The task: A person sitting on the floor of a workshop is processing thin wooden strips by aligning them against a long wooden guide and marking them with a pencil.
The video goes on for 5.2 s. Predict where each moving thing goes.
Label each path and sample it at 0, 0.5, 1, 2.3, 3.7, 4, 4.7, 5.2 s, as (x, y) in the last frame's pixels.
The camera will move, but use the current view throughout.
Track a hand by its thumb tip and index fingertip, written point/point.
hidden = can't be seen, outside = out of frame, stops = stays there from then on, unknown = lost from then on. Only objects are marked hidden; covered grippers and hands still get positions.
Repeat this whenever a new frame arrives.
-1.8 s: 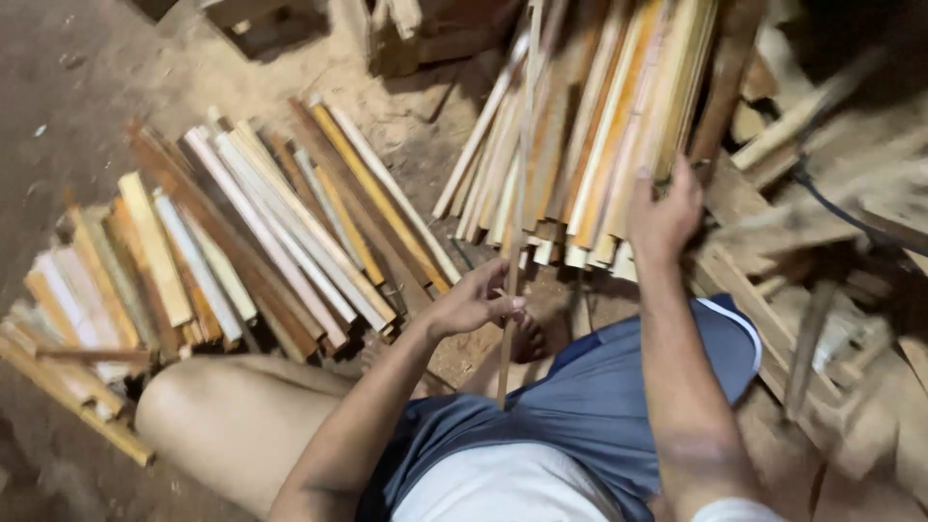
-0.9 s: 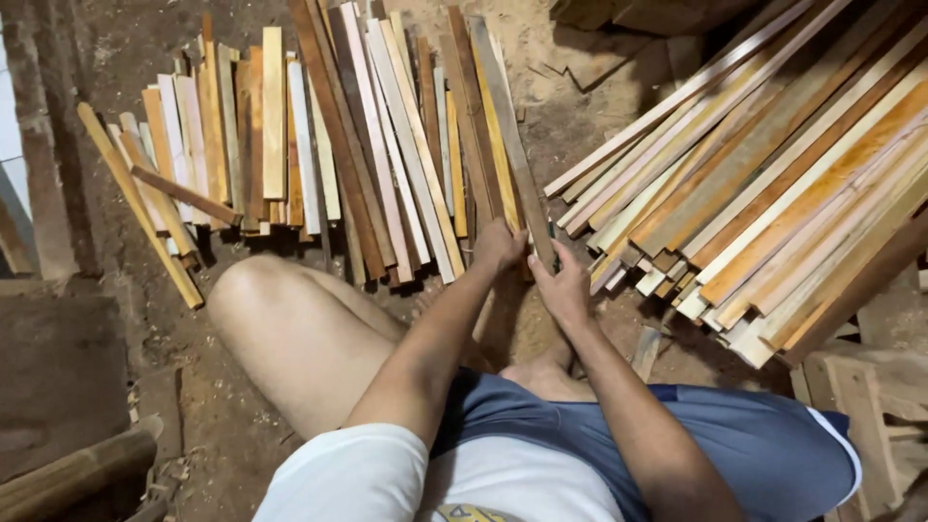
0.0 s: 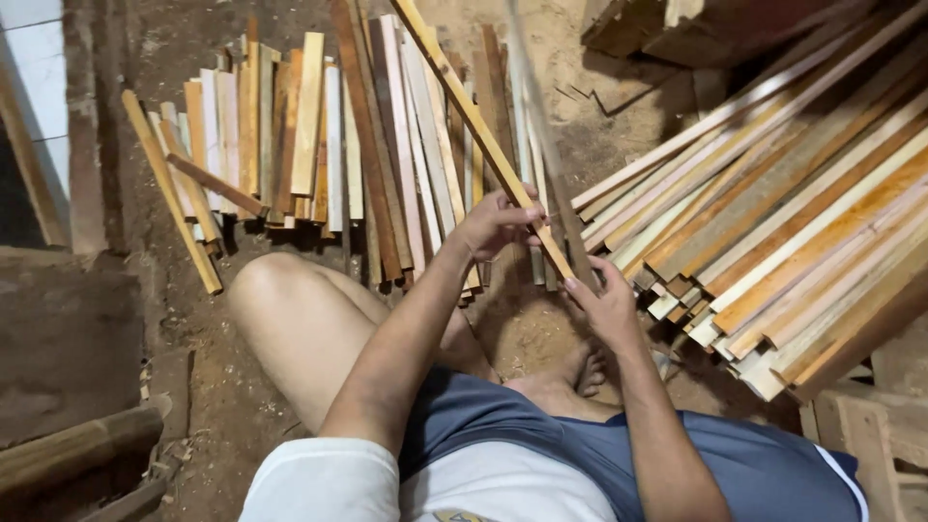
long grey-brown wooden guide: (547, 145) (480, 140) (477, 141) (455, 154) (549, 193) (482, 151) (490, 158) (508, 168)
dark green pencil: (576, 279) (573, 297) (582, 299) (607, 276) (653, 246) (622, 294) (613, 307) (638, 296)
golden-orange wooden strip: (483, 138) (496, 146) (492, 140) (466, 137) (574, 150) (494, 128) (501, 140) (521, 149)
left hand: (536, 213)/(533, 192) (571, 274)/(564, 236) (564, 268)/(557, 227) (535, 235)/(529, 194) (590, 330)/(603, 297) (604, 274)/(600, 225) (573, 260)/(565, 216) (579, 278)/(579, 234)
right hand: (565, 285)/(582, 260) (558, 297)/(573, 269) (560, 304)/(574, 281) (593, 264)/(578, 265) (644, 216)/(634, 201) (582, 299)/(609, 272) (585, 309)/(602, 284) (632, 281)/(633, 265)

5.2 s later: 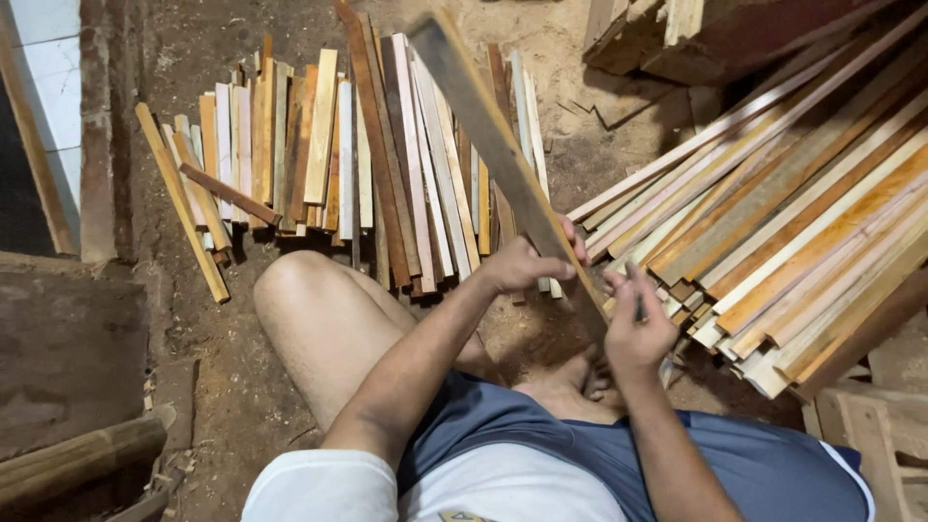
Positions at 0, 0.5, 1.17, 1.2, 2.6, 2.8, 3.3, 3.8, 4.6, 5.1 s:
long grey-brown wooden guide: (506, 174) (559, 234) (528, 187) (530, 188) (623, 160) (526, 152) (630, 211) (690, 265) (609, 180) (525, 167)
dark green pencil: (637, 293) (625, 185) (623, 254) (630, 247) (661, 275) (621, 289) (626, 367) hidden hidden (575, 257)
golden-orange wooden strip: (518, 157) (574, 183) (552, 173) (554, 174) (553, 173) (570, 160) (683, 201) outside (868, 312) (868, 312)
left hand: (578, 278)/(577, 236) (590, 323)/(600, 307) (580, 296)/(593, 272) (578, 296)/(593, 272) (525, 163)/(563, 184) (583, 206)/(585, 181) (617, 276)/(630, 239) (671, 290)/(675, 311) (601, 208)/(611, 216) (522, 252)/(507, 254)
right hand: (629, 279)/(630, 263) (611, 148)/(584, 147) (608, 223)/(585, 234) (614, 216)/(589, 225) (626, 276)/(645, 252) (587, 291)/(607, 264) (604, 352)/(618, 339) (814, 319)/(860, 323) (579, 305)/(618, 280) (540, 278)/(558, 259)

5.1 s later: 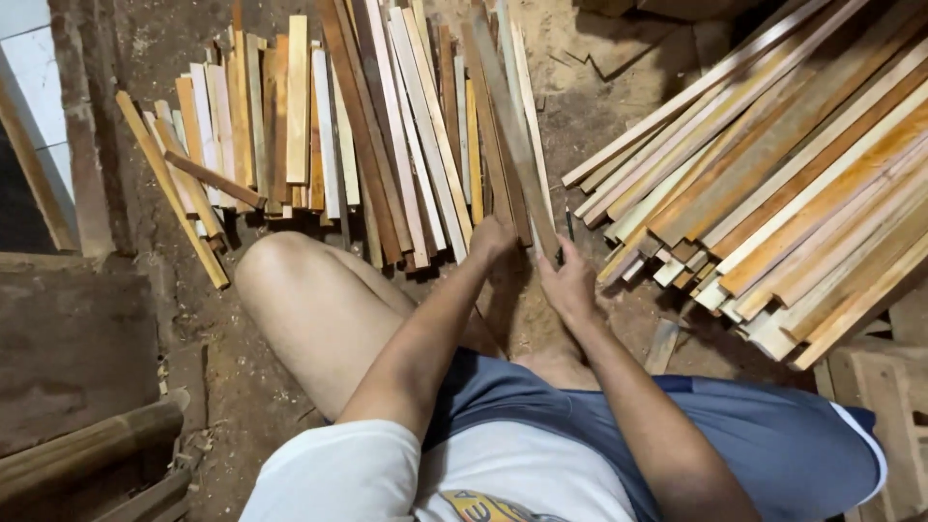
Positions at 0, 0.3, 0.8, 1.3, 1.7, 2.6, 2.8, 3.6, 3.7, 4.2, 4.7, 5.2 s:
long grey-brown wooden guide: (513, 138) (510, 147) (558, 121) (478, 109) (452, 112) (472, 132) (459, 140) (464, 120) (468, 124) (560, 210) (537, 193) (566, 214)
dark green pencil: (570, 232) (565, 234) (573, 251) (581, 269) (583, 274) (595, 254) (608, 261) (594, 264) (598, 270) (623, 162) (603, 235) (631, 135)
tan wooden strip with pale edge: (489, 138) (486, 139) (490, 114) (439, 80) (459, 98) (484, 117) (470, 125) (476, 103) (482, 111) (576, 195) (555, 171) (585, 209)
left hand: (516, 227)/(501, 229) (513, 249)/(488, 234) (544, 232)/(554, 186) (577, 248)/(554, 251) (562, 266)/(557, 225) (572, 267)/(579, 224) (570, 260)/(570, 219) (568, 248)/(568, 199) (540, 219)/(539, 166) (581, 303)/(592, 276) (573, 281)/(587, 251) (589, 303)/(600, 282)
right hand: (534, 256)/(552, 234) (534, 268)/(553, 246) (555, 265)/(583, 233) (561, 269)/(576, 244) (557, 281)/(571, 263) (577, 238)/(564, 233) (589, 247)/(575, 244) (561, 271)/(585, 239) (568, 281)/(585, 249) (620, 134)/(597, 114) (591, 209)/(572, 203) (619, 92)/(589, 82)

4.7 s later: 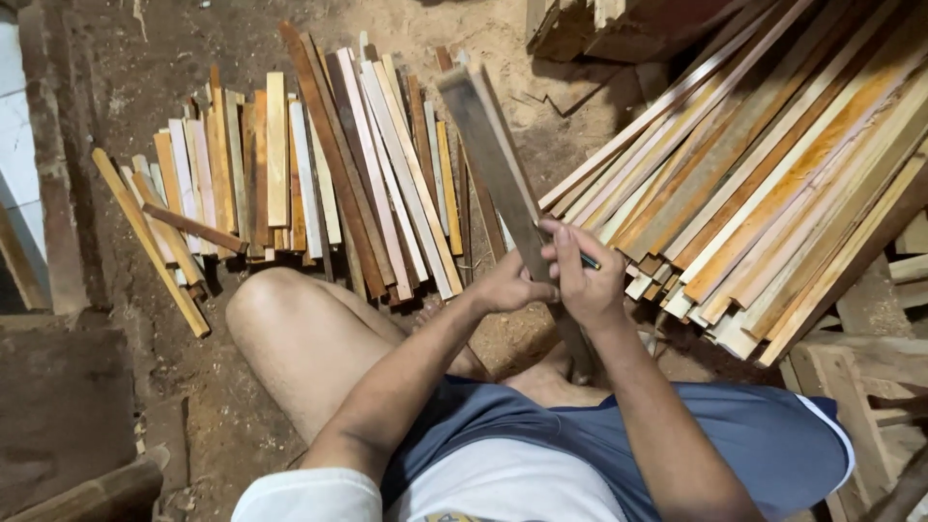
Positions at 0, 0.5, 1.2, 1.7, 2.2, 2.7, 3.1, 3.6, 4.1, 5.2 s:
long grey-brown wooden guide: (513, 218) (541, 235) (471, 182) (504, 202) (663, 214) (694, 237) (641, 198) (570, 195) (505, 202) (524, 146)
dark green pencil: (574, 249) (587, 157) (614, 273) (586, 316) (609, 306) (634, 295) (656, 286) (591, 269) (544, 257) (579, 271)
tan wooden strip with pale edge: (528, 196) (558, 229) (483, 166) (535, 200) (724, 222) (806, 181) (823, 236) stops
brown wooden strip with yellow edge: (473, 167) (473, 167) (473, 167) (473, 167) (473, 167) (473, 167) (473, 167) (473, 167) (468, 129) (458, 158)
left hand: (553, 297)/(564, 268) (570, 317)/(579, 296) (526, 236)/(526, 189) (511, 242)/(525, 202) (632, 311)/(643, 276) (671, 291)/(672, 274) (628, 260)/(629, 241) (555, 248)/(567, 245) (505, 245)/(487, 244) (511, 226)/(505, 197)
right hand: (561, 227)/(544, 223) (572, 121)/(546, 114) (593, 268)/(600, 245) (571, 314)/(571, 297) (673, 325)/(691, 315) (762, 215)/(794, 216) (641, 270)/(659, 254) (520, 327)/(525, 331) (528, 301)/(544, 293) (548, 269)/(569, 245)

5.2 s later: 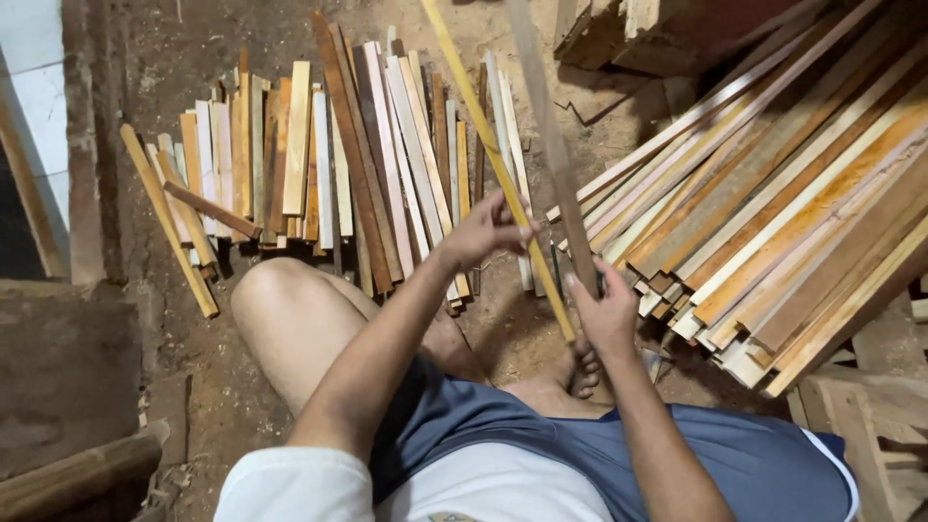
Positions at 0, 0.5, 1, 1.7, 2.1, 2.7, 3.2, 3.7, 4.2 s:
long grey-brown wooden guide: (554, 152) (558, 113) (476, 166) (456, 186) (455, 171) (461, 162) (419, 158) (535, 222) (533, 204)
dark green pencil: (599, 283) (590, 209) (580, 293) (579, 310) (569, 248) (568, 250) (629, 310) (594, 166) (592, 203)
brown wooden strip with yellow edge: (496, 162) (520, 204) (442, 159) (459, 176) (466, 164) (477, 150) (436, 146) (555, 209) (550, 193)
left hand: (534, 232)/(530, 202) (546, 276)/(544, 248) (542, 275)/(541, 249) (537, 273)/(529, 236) (546, 290)/(543, 252) (543, 288)/(547, 262) (513, 240)/(501, 199) (567, 338)/(576, 309) (567, 324)/(574, 302)
right hand: (568, 278)/(590, 256) (549, 213)/(579, 178) (552, 301)/(564, 271) (554, 319)/(564, 296) (578, 238)/(568, 224) (547, 234)/(535, 229) (615, 300)/(610, 299) (578, 135)/(559, 119) (572, 179)/(557, 173)

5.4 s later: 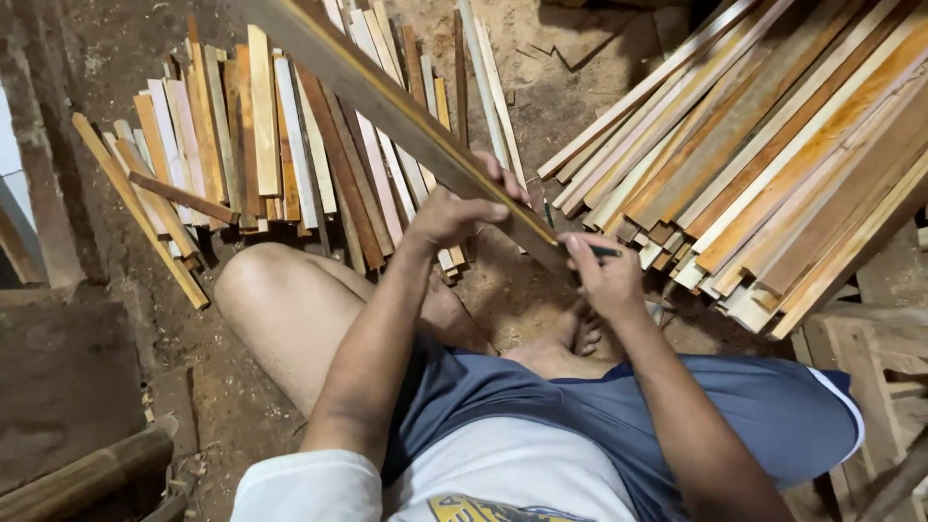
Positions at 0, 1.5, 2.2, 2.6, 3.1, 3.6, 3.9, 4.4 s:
long grey-brown wooden guide: (413, 142) (741, 222) (539, 144) (526, 131) (530, 118) (521, 110) (520, 122) (559, 108)
dark green pencil: (592, 249) (812, 239) hidden hidden hidden hidden hidden hidden
brown wooden strip with yellow edge: (428, 123) (880, 164) (840, 234) stops
whitish wooden strip: (484, 94) (484, 94) (484, 94) (493, 119) (495, 124) (442, 115) (405, 125) (439, 163)
left hand: (514, 219)/(501, 178) (683, 303)/(689, 274) (569, 210)/(568, 212) (525, 226)/(512, 232) (529, 233)/(527, 223) (498, 181)/(501, 142) (484, 203)/(492, 173) (503, 211)/(501, 188)
right hand: (570, 239)/(562, 238) (801, 224)/(824, 223) (561, 265)/(575, 244) (542, 243)/(559, 227) (546, 246)/(565, 226) (562, 270)/(577, 239) (567, 274)/(580, 246) (578, 260)/(601, 233)

